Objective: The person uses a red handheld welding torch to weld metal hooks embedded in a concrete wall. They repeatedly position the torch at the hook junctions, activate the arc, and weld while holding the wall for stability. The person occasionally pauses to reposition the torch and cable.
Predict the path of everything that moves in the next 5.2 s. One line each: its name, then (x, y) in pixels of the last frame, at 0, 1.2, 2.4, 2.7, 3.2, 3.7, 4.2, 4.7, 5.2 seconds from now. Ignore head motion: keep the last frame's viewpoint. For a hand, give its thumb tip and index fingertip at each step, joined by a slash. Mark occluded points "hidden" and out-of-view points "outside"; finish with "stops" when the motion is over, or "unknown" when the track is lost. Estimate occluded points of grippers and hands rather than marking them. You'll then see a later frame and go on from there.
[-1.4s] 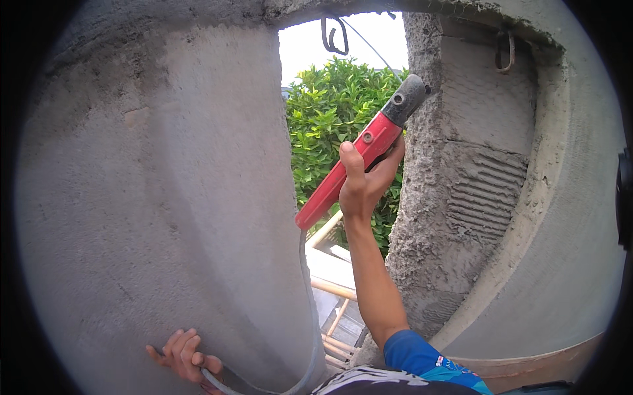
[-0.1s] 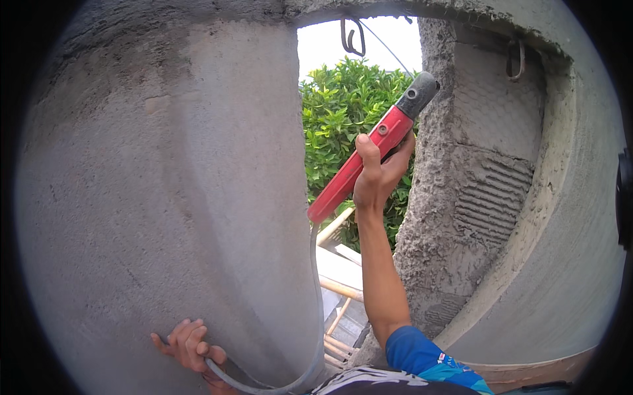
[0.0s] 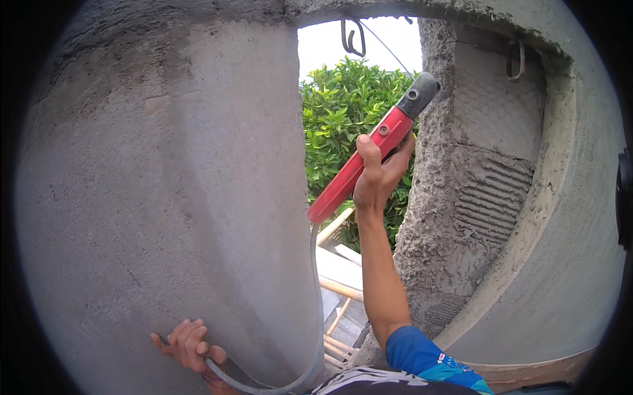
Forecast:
red welding torch with electrode: (374, 148) (382, 155) (371, 146) (359, 158) (361, 158) (365, 158) (363, 149) (361, 169) (364, 166)
gray welding cable: (318, 354) (323, 367) (314, 352) (304, 359) (303, 363) (305, 367) (309, 341) (301, 343) (304, 349)
right hand: (364, 138)/(397, 119) (386, 133)/(396, 116) (356, 140)/(396, 115) (363, 137)/(377, 121) (364, 135)/(376, 122) (374, 129)/(378, 120) (351, 134)/(381, 123) (344, 160)/(374, 145) (354, 151)/(377, 138)

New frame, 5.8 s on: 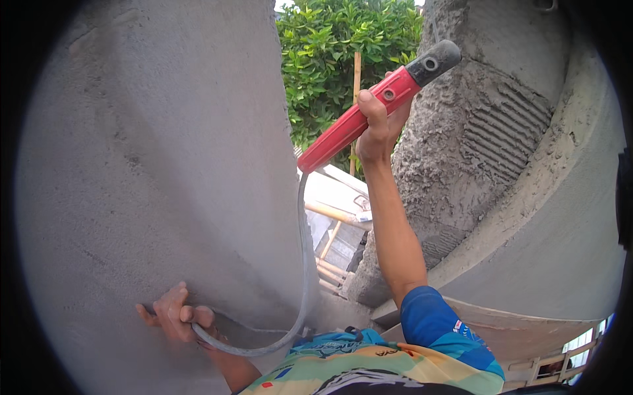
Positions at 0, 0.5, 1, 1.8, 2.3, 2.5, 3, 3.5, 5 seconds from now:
red welding torch with electrode: (378, 106) (381, 308) (390, 361) outside outside outside outside outside hidden
gray welding cable: (302, 314) (296, 353) (288, 343) (310, 374) (431, 373) outside (499, 393) (542, 394) outside
left hand: (186, 316)/(183, 293) (276, 288)/(269, 286) (277, 286)/(266, 282) (345, 351)/(349, 344) (452, 368)/(450, 367) (488, 386)/(483, 383) (525, 381)/(517, 386) unknown
right hand: (362, 101)/(389, 80) (371, 313)/(382, 291) (380, 363)/(395, 349) outside outside outside outside unknown

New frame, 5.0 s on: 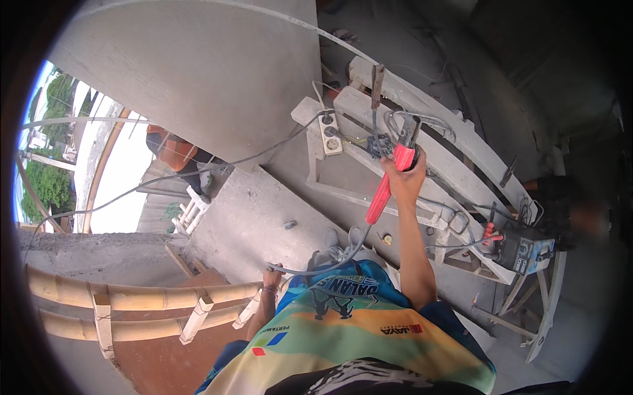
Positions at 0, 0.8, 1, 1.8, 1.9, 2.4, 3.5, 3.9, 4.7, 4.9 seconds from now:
red welding torch with electrode: (394, 173) (395, 173) (393, 169) (411, 199) (423, 221) (425, 371) outside outside outside outside
gray welding cable: (328, 269) (315, 258) (314, 259) (296, 279) (294, 275) (339, 303) (439, 344) (468, 371) outside outside
left hand: (280, 264)/(281, 269) (283, 271)/(283, 274) (280, 268)/(282, 270) (288, 270)/(288, 272) (291, 270)/(290, 272) (325, 275)/(317, 275) (459, 332)/(455, 325) (487, 365)/(481, 361) outside outside
right hand: (385, 158)/(407, 146) (387, 159)/(407, 148) (384, 157)/(407, 145) (423, 187)/(415, 164) (426, 214)/(429, 190) (434, 368)/(441, 364) outside outside outside outside

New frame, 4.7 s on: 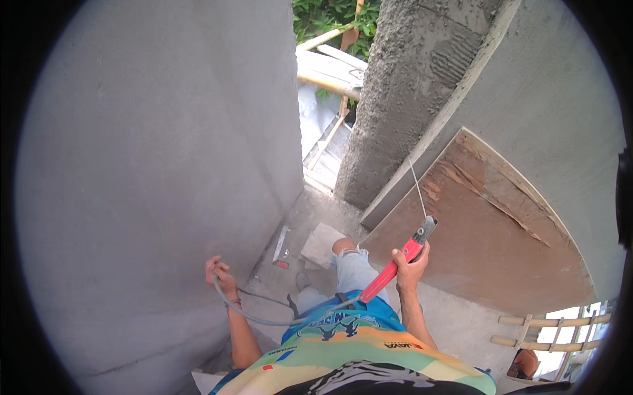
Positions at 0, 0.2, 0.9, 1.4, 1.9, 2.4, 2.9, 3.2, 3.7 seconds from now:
red welding torch with electrode: (400, 261) (395, 250) (431, 3) hidden hidden hidden hidden hidden hidden
gray welding cable: (277, 323) (230, 280) (135, 45) outside outside outside outside outside outside
left hand: (208, 266)/(220, 260) (207, 228)/(221, 220) outside unknown
right hand: (395, 250)/(418, 237) (385, 243)/(409, 229) outside unknown

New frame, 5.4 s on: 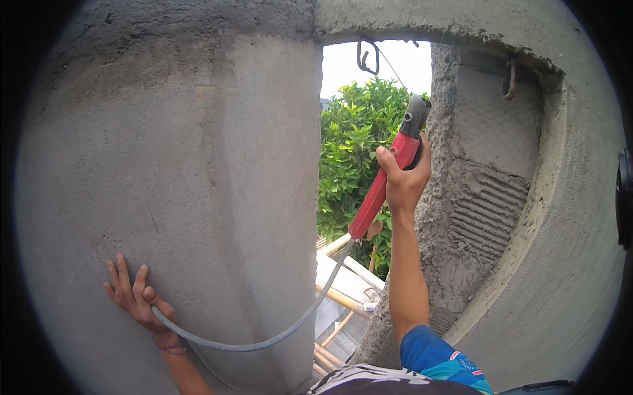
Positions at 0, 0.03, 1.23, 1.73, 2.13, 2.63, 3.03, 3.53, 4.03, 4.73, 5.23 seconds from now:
red welding torch with electrode: (391, 167) (390, 167) (383, 157) (383, 157) (383, 155) (382, 154) (383, 152) (383, 151) (382, 149) stops
right hand: (381, 149)/(409, 132) (380, 149)/(409, 132) (373, 139)/(404, 123) (372, 137)/(404, 120) (373, 135)/(404, 120) (371, 134)/(403, 117) (371, 132)/(404, 116) (372, 131)/(404, 115) (370, 129)/(403, 114) stops

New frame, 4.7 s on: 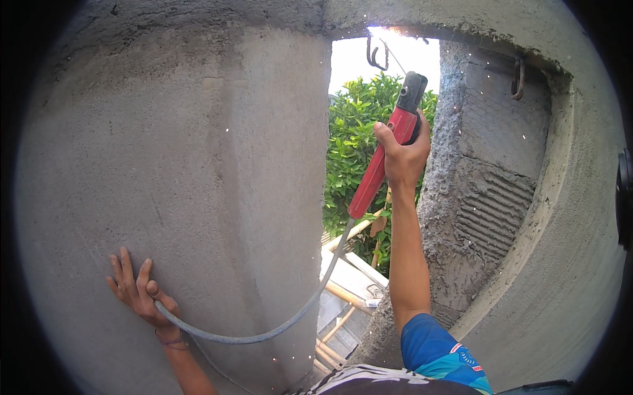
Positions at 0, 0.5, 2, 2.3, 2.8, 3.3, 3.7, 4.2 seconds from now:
red welding torch with electrode: (390, 146) (389, 145) (388, 140) (388, 139) (389, 138) (389, 137) (390, 136) (415, 144)
gray welding cable: (271, 334) (273, 333) (274, 331) (274, 330) (274, 330) (274, 330) (275, 331) (291, 333)
right hand: (378, 125)/(411, 111) (378, 123)/(411, 109) (377, 117)/(409, 103) (376, 116)/(409, 102) (377, 115)/(409, 100) (377, 114)/(409, 99) (378, 114)/(408, 100) (400, 128)/(433, 103)

